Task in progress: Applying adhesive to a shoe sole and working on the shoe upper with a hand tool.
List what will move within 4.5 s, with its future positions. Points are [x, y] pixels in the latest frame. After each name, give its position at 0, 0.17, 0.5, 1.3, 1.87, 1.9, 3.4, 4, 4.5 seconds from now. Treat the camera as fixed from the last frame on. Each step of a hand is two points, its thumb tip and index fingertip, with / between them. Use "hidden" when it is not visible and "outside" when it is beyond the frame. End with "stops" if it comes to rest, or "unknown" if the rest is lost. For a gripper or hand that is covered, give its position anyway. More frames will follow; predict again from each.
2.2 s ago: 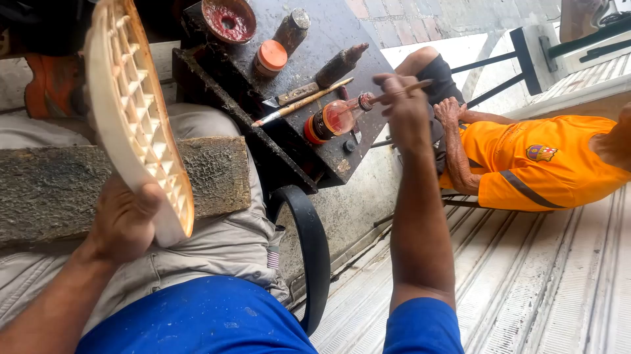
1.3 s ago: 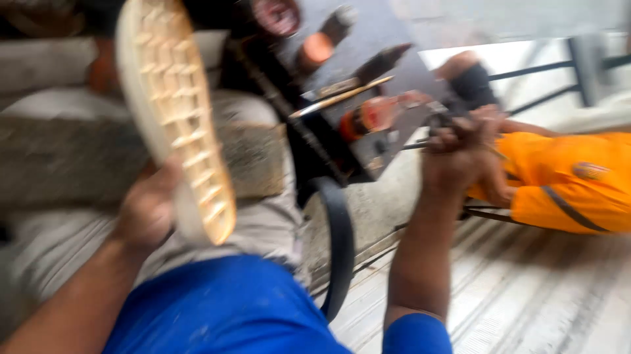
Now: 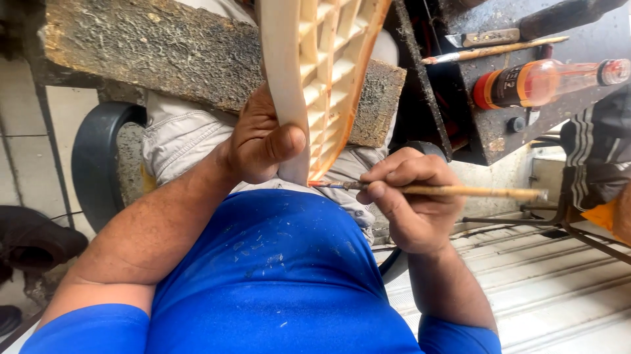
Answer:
white shoe sole with grid ribs: [320, 54] [323, 53] [331, 66] [331, 72] [336, 87] [338, 86] [320, 72] [322, 74] [305, 64]
long wooden glue brush: [426, 190] [420, 177] [420, 193] [421, 205] [455, 209] [447, 209] [411, 171] [412, 191] [372, 202]
left hand: [300, 132]/[326, 93] [290, 123]/[322, 74] [279, 87]/[356, 97] [287, 71]/[349, 86] [293, 76]/[357, 110] [293, 75]/[357, 110] [304, 96]/[335, 54] [309, 95]/[331, 88] [292, 45]/[332, 57]
right hand: [372, 185]/[395, 183] [381, 179]/[399, 174] [364, 185]/[385, 179] [364, 215]/[360, 213] [377, 189]/[384, 193] [378, 188]/[384, 194] [351, 174]/[358, 174] [363, 167]/[372, 170] [350, 196]/[348, 199]

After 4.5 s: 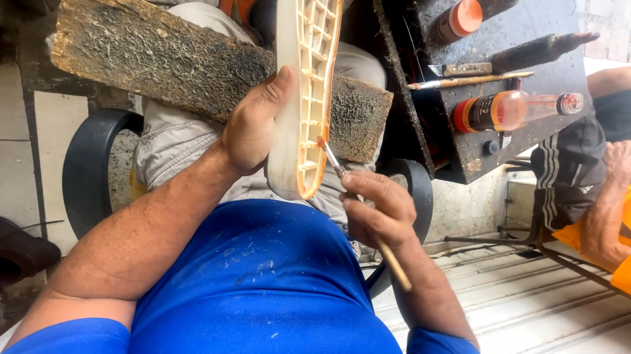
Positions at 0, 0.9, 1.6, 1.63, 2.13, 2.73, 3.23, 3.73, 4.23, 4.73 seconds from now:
white shoe sole with grid ribs: [307, 84] [301, 65] [318, 74] [317, 74] [320, 78] [315, 81] [318, 90] [321, 88] [323, 90] [330, 94]
long wooden glue brush: [364, 211] outside outside outside [608, 101] outside outside outside outside [438, 154]
left hand: [296, 67]/[330, 79] [287, 88]/[311, 69] [299, 101]/[320, 87] [298, 101]/[319, 87] [301, 102]/[323, 87] [300, 104]/[321, 89] [302, 108]/[326, 95] [305, 108]/[328, 99] [310, 108]/[332, 109] [327, 107]/[347, 105]
right hand: [343, 205]/[341, 209] outside/[582, 186] outside outside outside/[610, 82] outside outside outside [616, 120]/[624, 130] [391, 144]/[413, 140]

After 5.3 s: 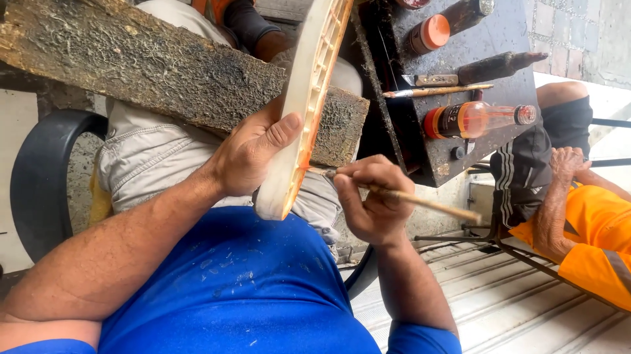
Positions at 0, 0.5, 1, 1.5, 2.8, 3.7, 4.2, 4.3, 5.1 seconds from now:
white shoe sole with grid ribs: [308, 101] [297, 100] [302, 103] [298, 151] [316, 122] [307, 118] [303, 148] stops
long wooden glue brush: [392, 193] [390, 181] [404, 162] [388, 126] [413, 176] [407, 191] [387, 127] [380, 132] [377, 139]
left hand: [298, 113]/[316, 106] [300, 99]/[320, 85] [291, 115]/[315, 102] [296, 150]/[307, 160] [318, 132]/[331, 112] [298, 131]/[317, 94] [302, 154]/[315, 148] [299, 155]/[310, 157] [301, 157]/[312, 164]
right hand: [337, 171]/[357, 174] [336, 153]/[353, 160] [348, 153]/[364, 148] [344, 125]/[349, 122] [351, 163]/[365, 170] [346, 175]/[362, 181] [350, 122]/[358, 124] [343, 126]/[350, 129] [337, 145]/[348, 140]

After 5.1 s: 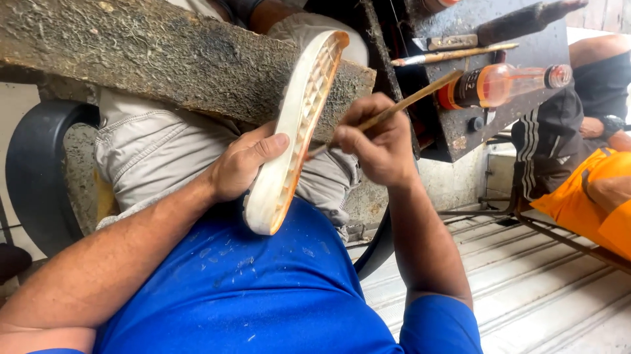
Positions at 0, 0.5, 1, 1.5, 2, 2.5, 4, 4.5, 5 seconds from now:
white shoe sole with grid ribs: [297, 131] [277, 126] [284, 108] [300, 112] [294, 101] [290, 99] [274, 95] [255, 95] [258, 108]
long wooden glue brush: [383, 115] [405, 151] [401, 153] [418, 148] [406, 180] [411, 184] outside outside [580, 75]
left hand: [299, 140]/[313, 146] [242, 105]/[304, 125] [270, 108]/[305, 112] [298, 125]/[312, 129] [283, 116]/[307, 85] [260, 107]/[292, 89] [238, 151]/[302, 93] [202, 100]/[250, 57] unknown
right hand: [339, 124]/[350, 117] [382, 131]/[384, 117] [362, 135]/[363, 127] [363, 144]/[359, 146] [338, 186]/[337, 183] [345, 190]/[341, 186] outside outside [595, 69]/[573, 51]

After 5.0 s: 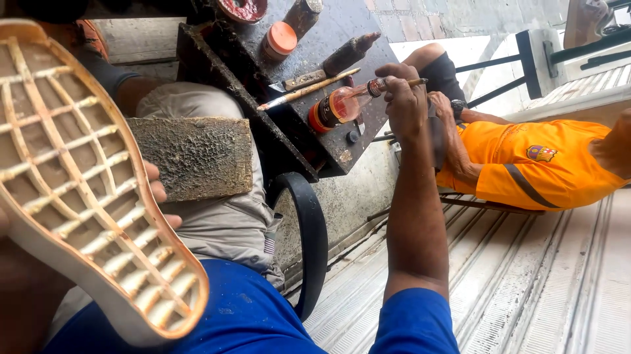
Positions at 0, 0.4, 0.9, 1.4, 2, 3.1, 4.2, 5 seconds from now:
white shoe sole with grid ribs: [95, 198] [84, 217] [95, 212] [137, 223] [124, 233] [134, 261] [132, 261] [139, 248]
long wooden glue brush: [386, 88] [408, 89] [431, 110] [453, 116] [269, 167] [245, 180] [209, 147] [238, 227]
right hand: [392, 81]/[376, 72] [421, 79]/[398, 74] [438, 115]/[445, 107] [492, 137]/[493, 124] [231, 161]/[252, 159] [183, 182]/[200, 192] [175, 138]/[181, 152] [187, 218]/[193, 232]

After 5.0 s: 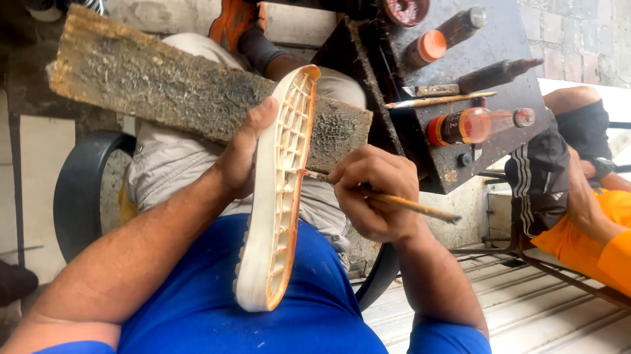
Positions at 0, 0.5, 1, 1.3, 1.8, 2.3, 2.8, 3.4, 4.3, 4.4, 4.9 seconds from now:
white shoe sole with grid ribs: [278, 187] [273, 197] [266, 198] [268, 193] [265, 179] [263, 181] [245, 171] [237, 169] [245, 169] [246, 171] [255, 174]
long wooden glue brush: [380, 196] [383, 145] [343, 209] [356, 144] [351, 133] [363, 139] [349, 141] [351, 160] [347, 123] [353, 116] [373, 116]
left hand: [274, 117]/[308, 122] [265, 120]/[308, 133] [259, 167]/[291, 166] [263, 157]/[293, 161] [275, 143]/[290, 156] [268, 146]/[286, 154] [247, 135]/[281, 146] [236, 131]/[273, 142] [248, 135]/[274, 146] [249, 138]/[274, 149] [259, 138]/[280, 137]
right hand: [339, 173]/[343, 186] [360, 137]/[373, 133] [325, 184]/[331, 191] [340, 137]/[341, 141] [338, 122]/[335, 130] [348, 127]/[346, 130] [335, 130]/[335, 134] [341, 150]/[337, 157] [333, 110]/[332, 118] [334, 105]/[334, 114] [351, 111]/[352, 117]

